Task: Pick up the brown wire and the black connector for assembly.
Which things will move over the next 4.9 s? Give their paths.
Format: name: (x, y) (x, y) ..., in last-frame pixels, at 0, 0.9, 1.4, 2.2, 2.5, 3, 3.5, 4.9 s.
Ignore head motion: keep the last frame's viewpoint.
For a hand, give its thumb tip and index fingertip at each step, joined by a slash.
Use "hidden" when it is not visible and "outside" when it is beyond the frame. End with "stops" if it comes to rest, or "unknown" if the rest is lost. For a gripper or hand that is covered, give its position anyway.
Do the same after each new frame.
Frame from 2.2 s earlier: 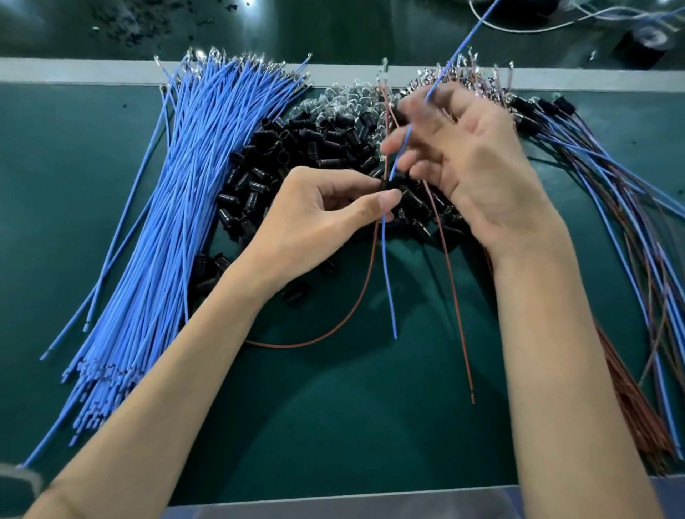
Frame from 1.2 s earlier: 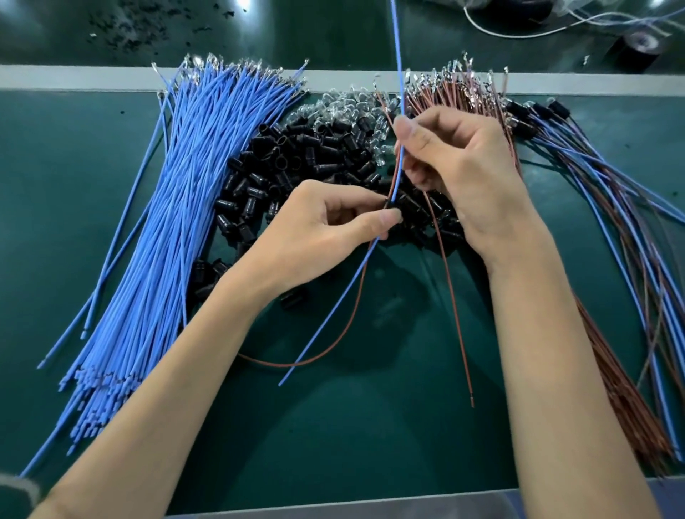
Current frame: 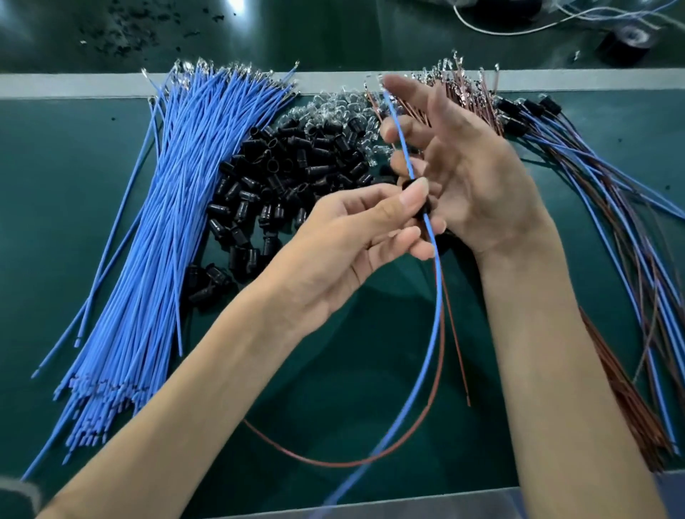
blue wire: (438, 310) (267, 355) (263, 354) (257, 358) (255, 358) stops
brown wire: (432, 396) (352, 382) (342, 375) (337, 376) (337, 377) (337, 378) (336, 377) (333, 369)
black connector: (418, 199) hidden hidden hidden hidden hidden hidden (308, 199)
small clear bulb: hidden hidden hidden hidden hidden hidden (375, 152) (354, 183)
left hand: (417, 197)/(432, 215) (357, 180)/(371, 191) (354, 174)/(374, 188) (356, 184)/(367, 195) (356, 183)/(367, 195) (360, 183)/(371, 195) (355, 183)/(368, 194) (352, 178)/(366, 191)
right hand: (412, 99)/(384, 89) (359, 156)/(367, 152) (346, 169)/(359, 167) (341, 125)/(348, 114) (374, 130)/(366, 122) (367, 137)/(362, 99) (378, 150)/(379, 132) (355, 192)/(350, 172)

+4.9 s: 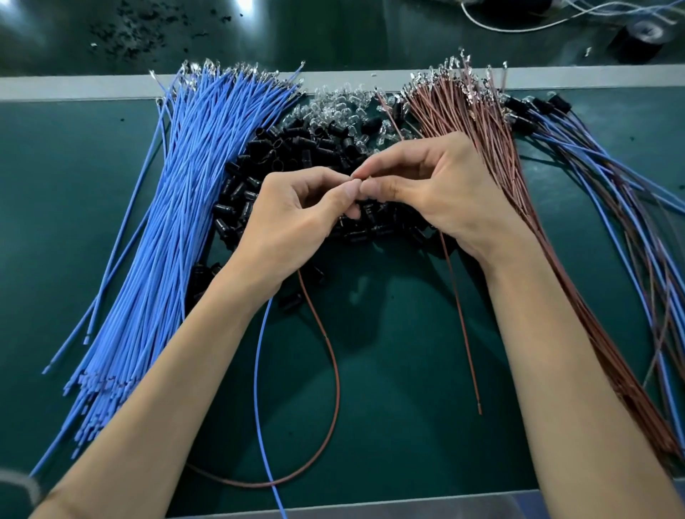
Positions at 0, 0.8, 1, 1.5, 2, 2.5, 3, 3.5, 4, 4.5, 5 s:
small clear bulb: (359, 183) (356, 184) (357, 186) (354, 184) (353, 181) (355, 173) (357, 167) stops
left hand: (356, 178)/(370, 192) (356, 180)/(370, 191) (357, 182)/(371, 192) (351, 182)/(362, 194) (347, 178)/(358, 188) (350, 171)/(359, 177) (343, 155)/(355, 170) (348, 168)/(352, 177) (341, 156)/(353, 176) (345, 161)/(354, 175) (348, 165)/(347, 176)
right hand: (360, 192)/(355, 172) (357, 187)/(346, 156) (359, 185)/(346, 172) (350, 188)/(354, 172) (353, 185)/(351, 163) (357, 176)/(355, 155) (352, 171)/(362, 137) (350, 173)/(354, 144) (351, 172)/(357, 139) (349, 174)/(350, 138) (346, 174)/(347, 141)

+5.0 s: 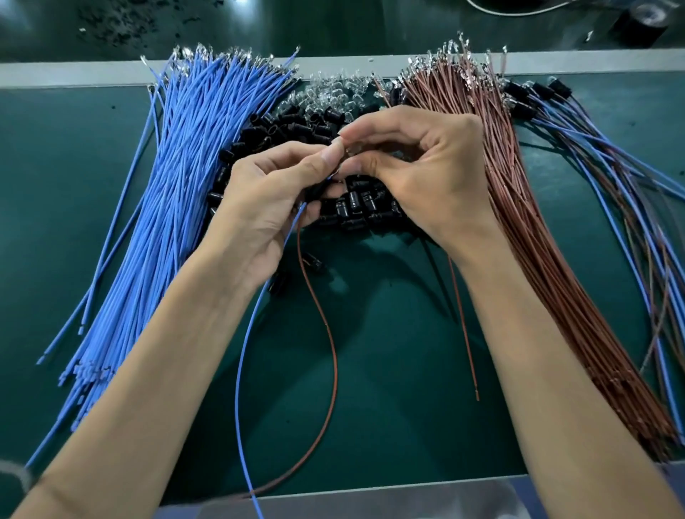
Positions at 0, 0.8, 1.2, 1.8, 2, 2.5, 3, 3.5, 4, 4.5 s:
blue wire: (248, 330) (243, 330) (239, 329) (249, 330) (246, 331) (234, 334) (242, 330) (223, 320) (231, 309) (228, 305)
brown wire: (334, 351) (307, 350) (306, 350) (306, 345) (314, 348) (303, 350) (308, 346) (289, 341) (291, 335) (270, 335)
black connector: (315, 190) (310, 198) (309, 200) (312, 188) (316, 194) (308, 208) (319, 200) (308, 187) (335, 171) (345, 162)
small clear bulb: (352, 149) (346, 156) (347, 160) (344, 152) (349, 150) (347, 164) (357, 159) (353, 152) (370, 141) (385, 133)
left hand: (346, 148)/(345, 159) (341, 161)/(338, 180) (342, 164)/(340, 181) (335, 139)/(344, 151) (342, 147)/(348, 160) (343, 168)/(338, 185) (356, 165)/(346, 175) (353, 162)/(353, 178) (356, 175)/(355, 189) (334, 157)/(347, 198)
right hand: (344, 159)/(345, 124) (340, 162)/(341, 134) (340, 166)/(344, 143) (342, 153)/(345, 125) (353, 152)/(346, 126) (340, 170)/(339, 139) (350, 161)/(350, 137) (345, 160)/(346, 130) (368, 144)/(366, 114) (385, 138)/(386, 89)

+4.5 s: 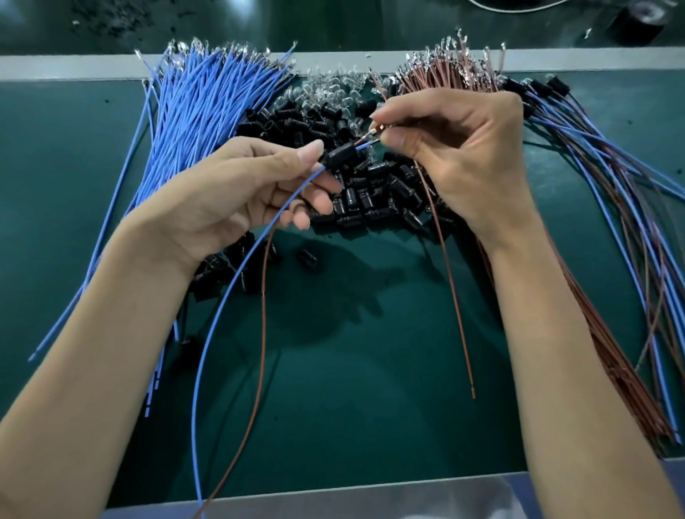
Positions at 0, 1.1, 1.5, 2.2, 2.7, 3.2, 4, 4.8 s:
blue wire: (223, 302) (216, 313) (241, 325) (259, 332) (266, 327) (271, 331) (276, 327) (522, 371)
brown wire: (264, 332) (243, 334) (273, 335) (290, 339) (291, 336) (295, 341) (294, 340) hidden
black connector: (340, 157) (349, 155) (336, 131) (340, 130) (344, 136) (339, 130) (345, 126) (396, 78)
small clear bulb: (381, 128) (365, 142) hidden hidden (362, 111) (354, 115) hidden hidden
left hand: (329, 153)/(342, 194) (339, 155)/(344, 183) (328, 130)/(332, 160) (329, 139)/(345, 148) (334, 145)/(354, 145) (324, 148)/(345, 151) (340, 139)/(356, 162) (435, 248)/(458, 222)
right hand: (381, 134)/(383, 85) (361, 149)/(367, 105) (338, 120)/(353, 83) (349, 117)/(348, 98) (343, 115)/(343, 102) (321, 112)/(337, 100) (350, 112)/(350, 93) (419, 68)/(392, 58)

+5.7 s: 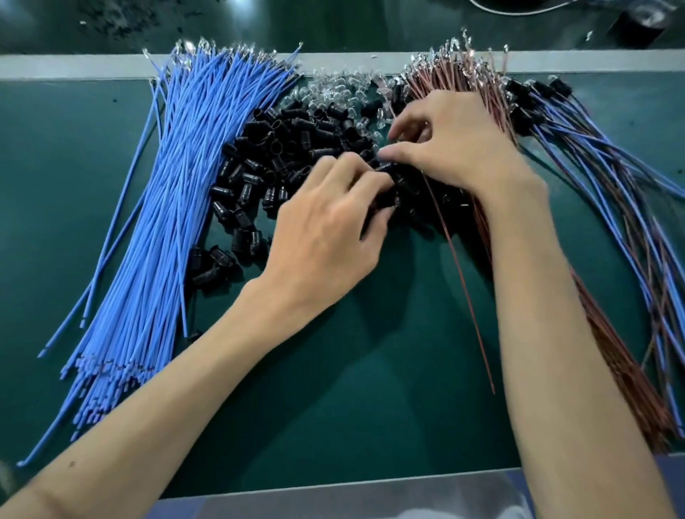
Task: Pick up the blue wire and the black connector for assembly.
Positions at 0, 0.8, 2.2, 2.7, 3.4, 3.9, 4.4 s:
black connector: (383, 198) (369, 226) hidden hidden (349, 170) (341, 157) (347, 150)
brown wire: hidden (471, 60) (321, 148) (322, 151) (395, 90) (378, 84) (382, 95)
left hand: (386, 201)/(378, 184) (377, 233)/(381, 207) (326, 161)/(347, 118) (326, 155)/(309, 99) (361, 176)/(353, 148) (357, 161)/(355, 142) (370, 159)/(350, 140)
right hand: (377, 147)/(386, 134) (461, 65)/(465, 93) (316, 164)/(342, 196) (327, 194)/(325, 178) (379, 100)/(386, 97) (341, 139)/(351, 137) (350, 120)/(344, 142)

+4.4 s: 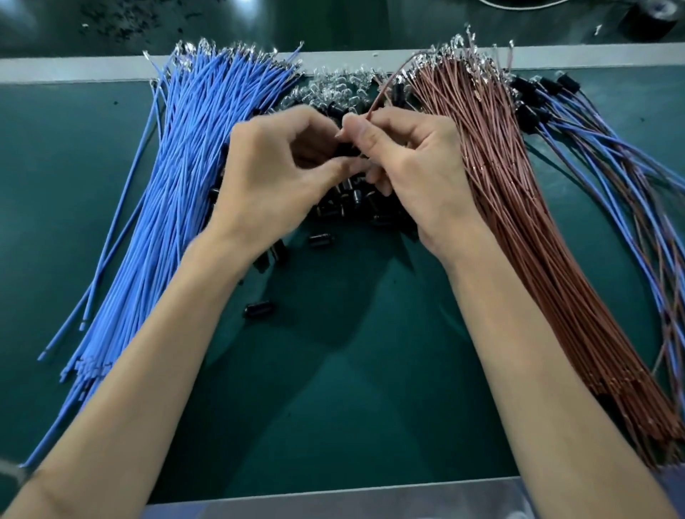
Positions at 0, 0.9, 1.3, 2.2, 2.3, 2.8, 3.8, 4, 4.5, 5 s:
black connector: (345, 151) (348, 150) (349, 150) (344, 153) (343, 153) (344, 142) (371, 125) (365, 139) (363, 143) (384, 159)
brown wire: (380, 94) (384, 97) (386, 102) (381, 101) (381, 102) (382, 100) (394, 105) (402, 85) (396, 88) (387, 109)
bundle of blue wires: (169, 212) (169, 212) (169, 212) (183, 176) (181, 179) (170, 208) stops
left hand: (368, 160)/(349, 140) (383, 144)/(356, 121) (257, 220)/(209, 154) (207, 241)/(209, 176) (214, 228)/(214, 155) (342, 138)/(359, 107) (384, 127)/(390, 115) (383, 145)/(385, 127) (380, 146)/(384, 119) (382, 131)/(395, 139)
right hand: (347, 120)/(342, 142) (367, 106)/(352, 120) (351, 130)/(351, 136) (345, 130)/(345, 138) (346, 130)/(346, 138) (350, 124)/(372, 118) (404, 82)/(394, 96) (387, 105)/(390, 108) (367, 120)/(369, 124) (410, 71)/(397, 84)

